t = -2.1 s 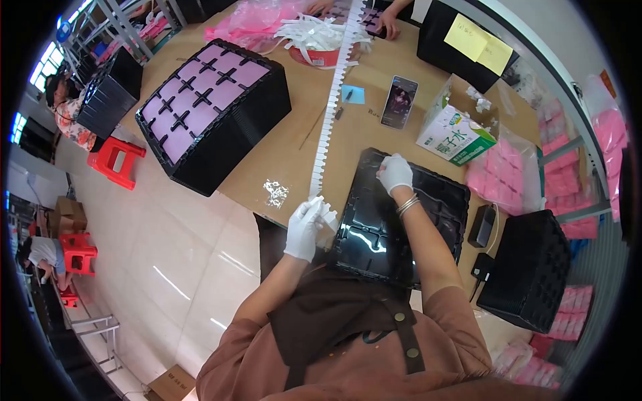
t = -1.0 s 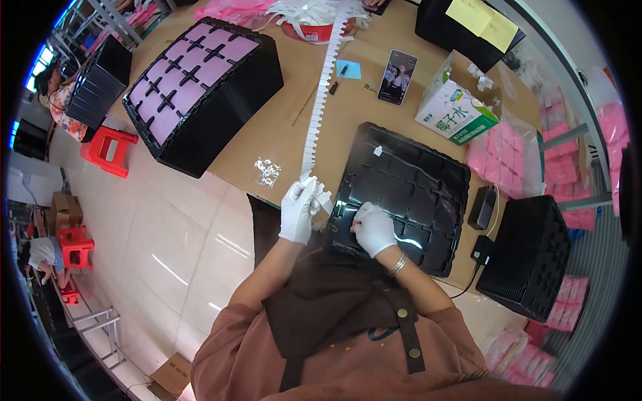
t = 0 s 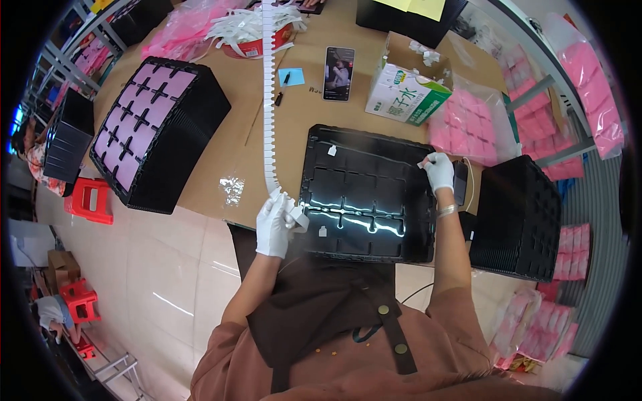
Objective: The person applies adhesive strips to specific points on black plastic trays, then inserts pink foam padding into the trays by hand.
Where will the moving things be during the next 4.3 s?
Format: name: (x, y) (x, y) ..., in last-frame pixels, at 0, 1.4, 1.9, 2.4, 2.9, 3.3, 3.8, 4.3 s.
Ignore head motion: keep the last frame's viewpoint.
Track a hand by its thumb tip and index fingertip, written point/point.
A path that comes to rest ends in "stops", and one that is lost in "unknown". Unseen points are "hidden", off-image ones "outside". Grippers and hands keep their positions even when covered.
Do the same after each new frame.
left hand: (282, 196)/(284, 194) (300, 211)/(304, 210) (308, 214)/(308, 221) (309, 216)/(311, 218) (301, 212)/(303, 213) stops
right hand: (425, 163)/(426, 164) (422, 233)/(421, 232) (420, 241)/(420, 238) (424, 161)/(424, 158) (417, 161)/(419, 160) (419, 161)/(419, 162) (409, 81)/(404, 77) (344, 145)/(336, 144)

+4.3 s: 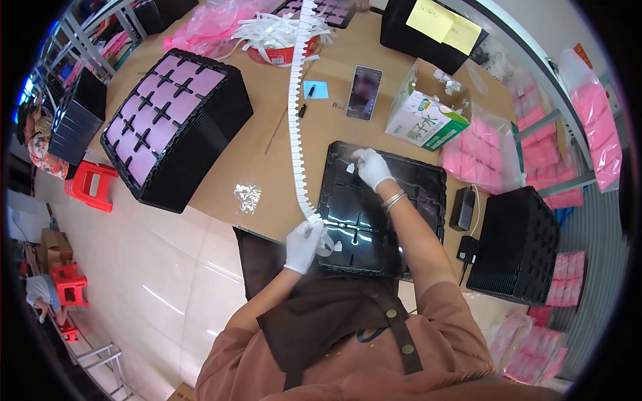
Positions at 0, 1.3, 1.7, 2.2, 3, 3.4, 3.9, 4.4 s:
long white strip of adhesive tabs: (294, 125) (292, 140) (291, 135) (298, 112) (292, 96) (297, 94) stops
small white adhesive tab: (351, 167) (340, 248) (343, 252) hidden hidden hidden hidden hidden
left hand: (319, 225)/(320, 224) (309, 219)/(312, 223) (293, 213)/(297, 215) (259, 208)/(263, 210) (207, 210)/(211, 212) (193, 222)/(181, 221) (346, 228)/(341, 213) (319, 221)/(305, 200)
right hand: (363, 161)/(355, 160) (343, 244)/(341, 240) (349, 244)/(349, 243) (472, 90)/(471, 84) (454, 158)/(456, 159) (469, 158)/(470, 157) (467, 161)/(467, 155) (459, 161)/(463, 156)

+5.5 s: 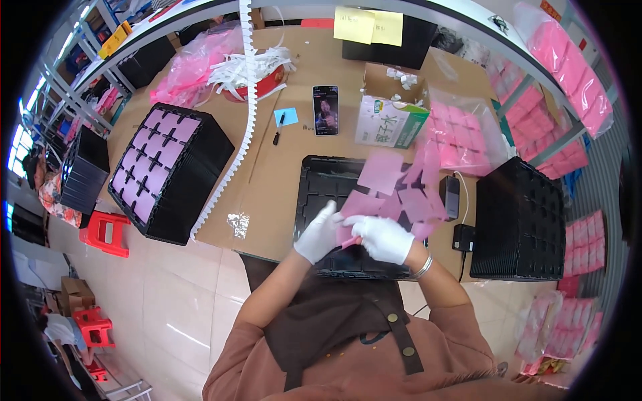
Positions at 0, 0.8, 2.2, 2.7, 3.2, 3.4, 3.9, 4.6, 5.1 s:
pink foam padding sheet: (396, 195) (385, 232) (375, 208) (364, 209) (363, 215) stops
left hand: (327, 202)/(356, 211) (351, 218)/(332, 202) (317, 172)/(316, 174) (318, 166)/(311, 165) (320, 170)/(312, 169) (313, 168)/(305, 163) (345, 201)/(337, 178) (338, 217)/(332, 188) (319, 278)/(319, 248)
right hand: (366, 238)/(356, 235) (451, 232)/(454, 231) (450, 227)/(449, 223) (412, 214)/(413, 215) (414, 217)/(423, 210) (416, 215)/(424, 208) (407, 188)/(406, 180) (415, 183)/(414, 181) (408, 248)/(406, 255)

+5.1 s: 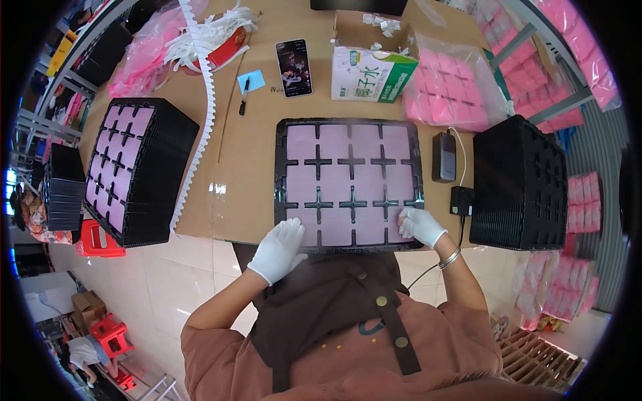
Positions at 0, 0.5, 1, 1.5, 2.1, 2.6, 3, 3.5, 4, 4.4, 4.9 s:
long white strip of adhesive tabs: (210, 115) (210, 115) (210, 115) (210, 115) (210, 115) (210, 115) (210, 115) (165, 152) (205, 148) (204, 152) (196, 151)
black plastic tray: (350, 184) (350, 184) (347, 188) (350, 184) (118, 150) (115, 160) stops
pink foam padding sheet: (350, 184) (350, 184) (349, 186) (352, 182) (120, 149) (115, 160) stops
left hand: (308, 256)/(304, 224) (299, 253)/(302, 240) (309, 249)/(302, 228) (295, 230)/(278, 218) (112, 236)/(106, 231) (115, 217)/(116, 217) (124, 237)/(130, 229) (202, 237)/(211, 236) (246, 227)/(265, 223) (268, 220)/(273, 221) (253, 214)/(258, 217)
right hand: (401, 215)/(401, 222) (421, 211)/(417, 212) (417, 203)/(416, 202) (434, 196)/(431, 198) (360, 199)/(355, 199) (346, 209)/(344, 211) (336, 208)/(335, 210) (310, 211)/(308, 212) (267, 234)/(270, 234) (280, 224)/(282, 222) (321, 143)/(324, 140)

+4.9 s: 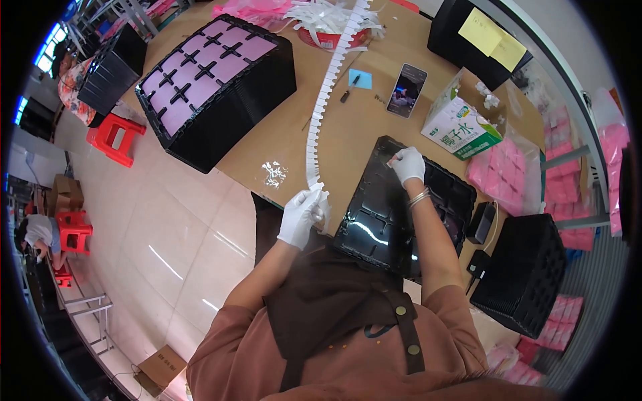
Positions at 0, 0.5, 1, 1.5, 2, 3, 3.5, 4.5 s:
long white strip of adhesive tabs: (320, 108) (333, 113) (330, 110) (336, 112) (336, 111) (340, 97) (345, 97) (346, 91)
left hand: (317, 192)/(319, 197) (318, 191)/(323, 196) (312, 187)/(317, 190) (320, 189)/(326, 195) (321, 181)/(328, 185) (307, 178)/(312, 172) (310, 177)/(317, 172) (303, 179)/(310, 176)
right hand: (393, 163)/(397, 163) (335, 210)/(334, 206) (371, 228)/(373, 228) (337, 219)/(339, 212) (453, 201)/(456, 201) (359, 215)/(360, 215) (435, 261)/(440, 261) (482, 211)/(489, 205)

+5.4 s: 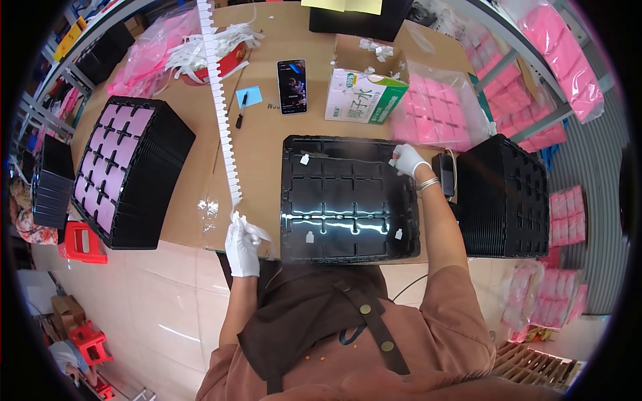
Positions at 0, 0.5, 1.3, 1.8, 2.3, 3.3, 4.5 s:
long white strip of adhesive tabs: (222, 120) (224, 127) (224, 132) (225, 131) (219, 128) (218, 127) (217, 152)
small white adhesive tab: (305, 159) (305, 159) (305, 159) (305, 159) (305, 159) (308, 160) (316, 242)
left hand: (235, 218)/(243, 218) (239, 219)/(246, 216) (243, 220)/(250, 218) (238, 220)/(245, 217) (228, 225)/(238, 226) (236, 227)/(245, 227) (233, 230)/(242, 232)
right hand: (393, 163)/(396, 162) (402, 165)/(401, 166) (404, 232)/(404, 231) (408, 221)/(406, 221) (390, 78)/(390, 80) (314, 159)/(317, 156) (324, 234)/(319, 234)

